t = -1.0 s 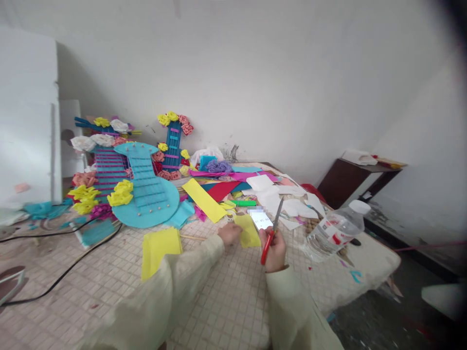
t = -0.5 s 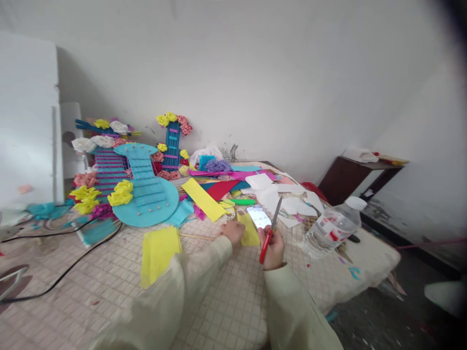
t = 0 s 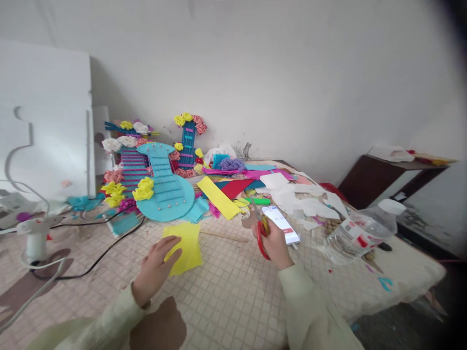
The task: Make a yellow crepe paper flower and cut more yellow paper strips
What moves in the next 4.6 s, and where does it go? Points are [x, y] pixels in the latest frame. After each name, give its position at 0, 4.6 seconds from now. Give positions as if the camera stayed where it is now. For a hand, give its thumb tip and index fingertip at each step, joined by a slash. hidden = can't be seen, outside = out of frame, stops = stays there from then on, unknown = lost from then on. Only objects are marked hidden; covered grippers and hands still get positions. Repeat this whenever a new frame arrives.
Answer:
red and yellow scissors: [262, 229] [250, 248]
large yellow crepe paper sheet: [217, 197] [228, 188]
right hand: [254, 227]/[257, 227] [236, 185]/[235, 187]

